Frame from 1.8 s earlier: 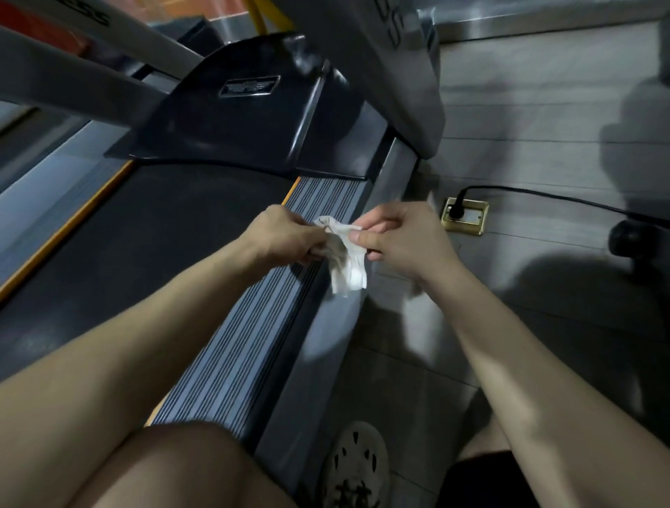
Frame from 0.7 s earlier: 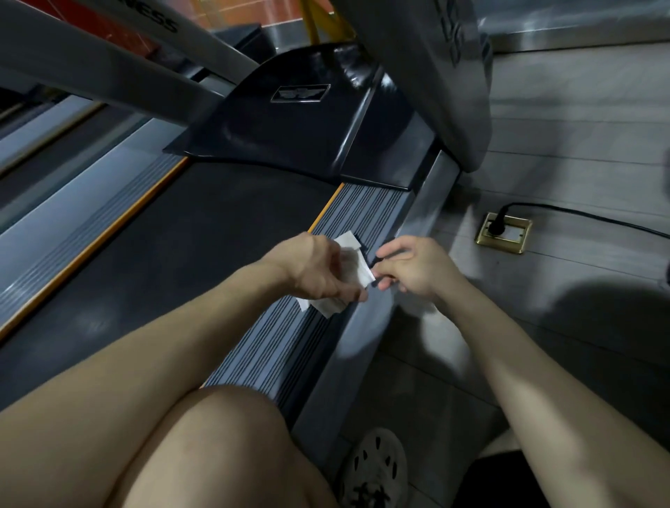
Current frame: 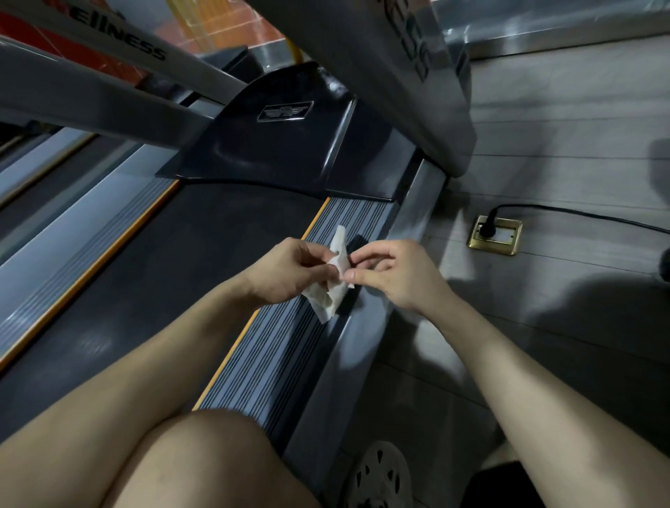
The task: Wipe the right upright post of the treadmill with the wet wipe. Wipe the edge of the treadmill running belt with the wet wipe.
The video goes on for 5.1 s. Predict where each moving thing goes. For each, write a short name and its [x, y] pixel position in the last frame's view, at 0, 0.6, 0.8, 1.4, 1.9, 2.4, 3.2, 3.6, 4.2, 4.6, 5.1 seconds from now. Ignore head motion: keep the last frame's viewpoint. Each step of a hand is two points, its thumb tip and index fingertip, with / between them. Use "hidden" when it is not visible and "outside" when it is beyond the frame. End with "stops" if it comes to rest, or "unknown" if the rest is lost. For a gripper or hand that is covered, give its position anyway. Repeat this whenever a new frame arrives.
white wet wipe: [332, 281] [341, 259] [331, 273] [330, 268] [349, 267] [369, 284] [359, 279] [367, 261] [358, 262] [316, 266] [270, 280]
left hand: [334, 271]/[340, 277] [280, 237]/[290, 244] [268, 250]/[272, 253] [300, 249]/[282, 266] [323, 244]/[312, 251] [290, 226]/[296, 233] [342, 246]/[347, 242] [338, 246]/[347, 220] [319, 265]/[342, 250] [258, 287]/[269, 283] [203, 386]/[207, 371]
right hand: [345, 279]/[351, 264] [398, 240]/[395, 244] [391, 245]/[396, 243] [374, 251]/[381, 228] [366, 251]/[377, 197] [366, 270]/[375, 259] [365, 263]/[371, 263] [411, 248]/[380, 238] [359, 248]/[365, 231] [309, 289]/[300, 273] [266, 302]/[268, 277]

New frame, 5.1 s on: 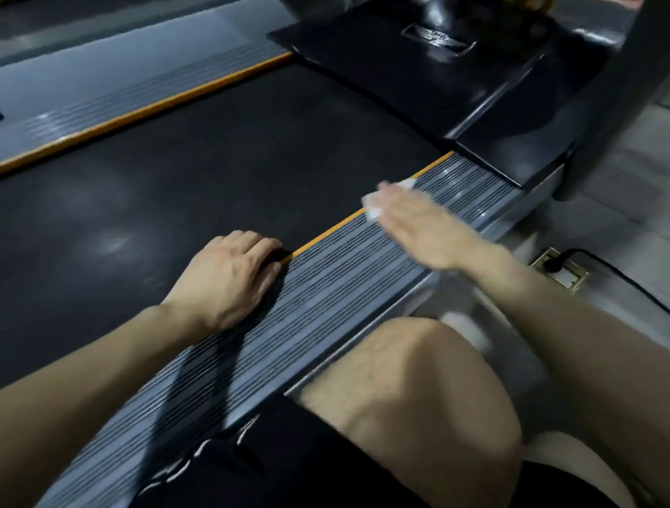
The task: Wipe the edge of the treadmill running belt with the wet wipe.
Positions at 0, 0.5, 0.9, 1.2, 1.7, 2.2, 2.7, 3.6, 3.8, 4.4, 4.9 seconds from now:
white wet wipe: [379, 200] [358, 205] [354, 212] [351, 211] [382, 199] [390, 208] [344, 239] [451, 201] [477, 189] [380, 274] [363, 285]
left hand: [277, 262]/[277, 251] [258, 274]/[260, 268] [257, 273]/[256, 265] [257, 273]/[254, 264] [257, 271]/[254, 261] [286, 320]/[265, 284] [280, 318]/[268, 283] [278, 315]/[266, 285] [277, 314]/[266, 285] [274, 313]/[266, 283] [268, 309]/[265, 281]
right hand: [376, 219]/[369, 197] [356, 220]/[347, 199] [353, 233]/[348, 201] [341, 246]/[340, 207] [369, 233]/[371, 203] [352, 234]/[370, 203] [336, 281]/[325, 238] [433, 227]/[440, 206] [437, 204]/[461, 178] [381, 339]/[365, 279] [352, 325]/[348, 279]

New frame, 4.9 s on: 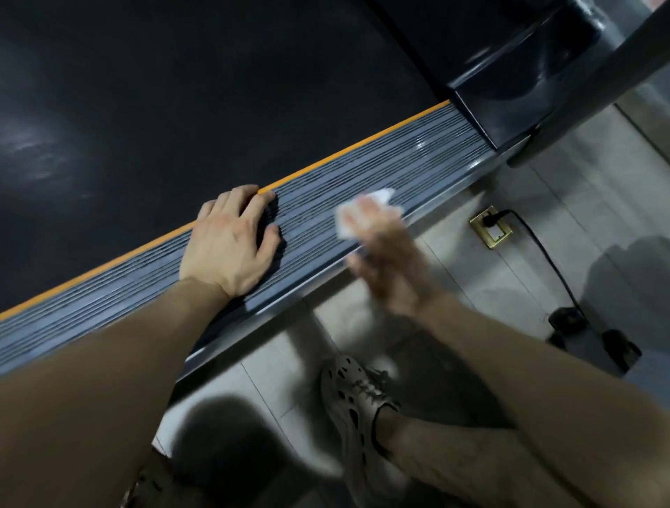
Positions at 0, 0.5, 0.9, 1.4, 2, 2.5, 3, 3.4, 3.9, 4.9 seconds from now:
white wet wipe: [361, 213] [350, 199] [249, 227] [308, 173] [337, 191] [314, 250] [253, 279] [101, 346] [58, 309] outside
left hand: [275, 222]/[268, 195] [185, 372]/[129, 229] [168, 399]/[110, 242] [166, 402]/[106, 242] [113, 417]/[98, 275] [52, 470]/[30, 315] outside outside outside outside
right hand: [348, 246]/[348, 206] [323, 225]/[338, 190] [248, 269]/[241, 220] [291, 202]/[288, 166] [307, 193]/[321, 173] [264, 266]/[305, 226] [215, 309]/[243, 256] [83, 404]/[80, 340] [34, 365]/[27, 303] outside

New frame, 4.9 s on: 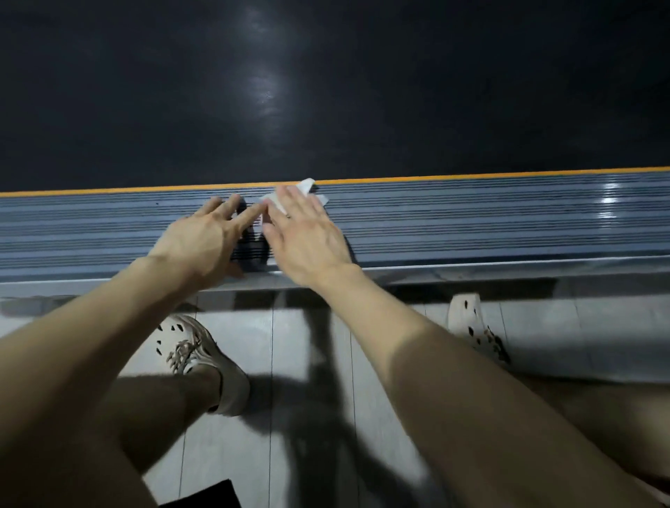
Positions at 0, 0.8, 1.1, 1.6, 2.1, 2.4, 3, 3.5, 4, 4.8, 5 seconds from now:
white wet wipe: [293, 198] [461, 228] [280, 246] [261, 243] [196, 253] [345, 243] [291, 211] [288, 200] [317, 194] [101, 212] [217, 217]
left hand: [254, 272]/[264, 189] [253, 263]/[261, 194] [255, 262]/[257, 194] [219, 268]/[234, 213] [159, 275]/[163, 204] [155, 263]/[154, 202] [156, 270]/[153, 207] [134, 283]/[136, 177] [103, 288]/[118, 186] [71, 290]/[69, 191] [67, 292]/[70, 191]
right hand: [268, 225]/[269, 196] [428, 237]/[455, 208] [256, 277]/[265, 235] [228, 281]/[240, 243] [160, 287]/[176, 244] [312, 255]/[344, 224] [254, 222]/[285, 198] [257, 216]/[288, 185] [275, 205]/[313, 183] [62, 242]/[84, 205] [188, 241]/[211, 205]

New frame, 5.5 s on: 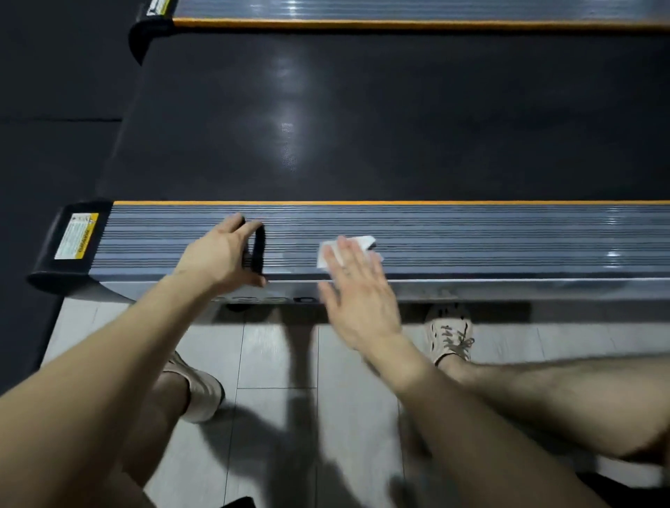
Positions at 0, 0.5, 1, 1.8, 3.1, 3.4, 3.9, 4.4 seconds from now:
white wet wipe: [348, 251] [287, 248] [293, 268] [340, 227] [169, 250] [372, 234] [224, 295] [279, 212]
left hand: [276, 286]/[260, 214] [229, 302]/[240, 235] [229, 299]/[244, 247] [195, 273]/[183, 223] [148, 273]/[159, 216] [154, 279]/[159, 213] stops
right hand: [324, 279]/[332, 243] [282, 279]/[275, 250] [280, 295]/[281, 258] [301, 241]/[336, 215] [131, 288]/[146, 254] [339, 235]/[351, 222] [254, 291]/[224, 280] [290, 217]/[288, 213]

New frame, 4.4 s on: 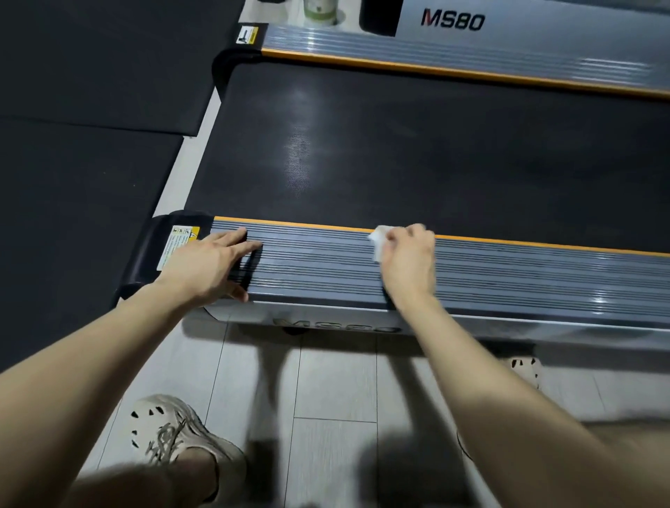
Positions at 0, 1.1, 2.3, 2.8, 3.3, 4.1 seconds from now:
white wet wipe: [381, 241] [186, 270] [251, 216] [198, 334] [181, 227] [173, 230]
left hand: [260, 299]/[265, 231] [202, 281]/[167, 261] [203, 300]/[173, 261] [173, 304]/[163, 261] [143, 320]/[130, 270] [132, 322]/[131, 279]
right hand: [394, 247]/[389, 243] [190, 271]/[192, 272] [265, 212]/[261, 209] [215, 318]/[201, 314] [191, 219]/[180, 211] [185, 228]/[172, 223]

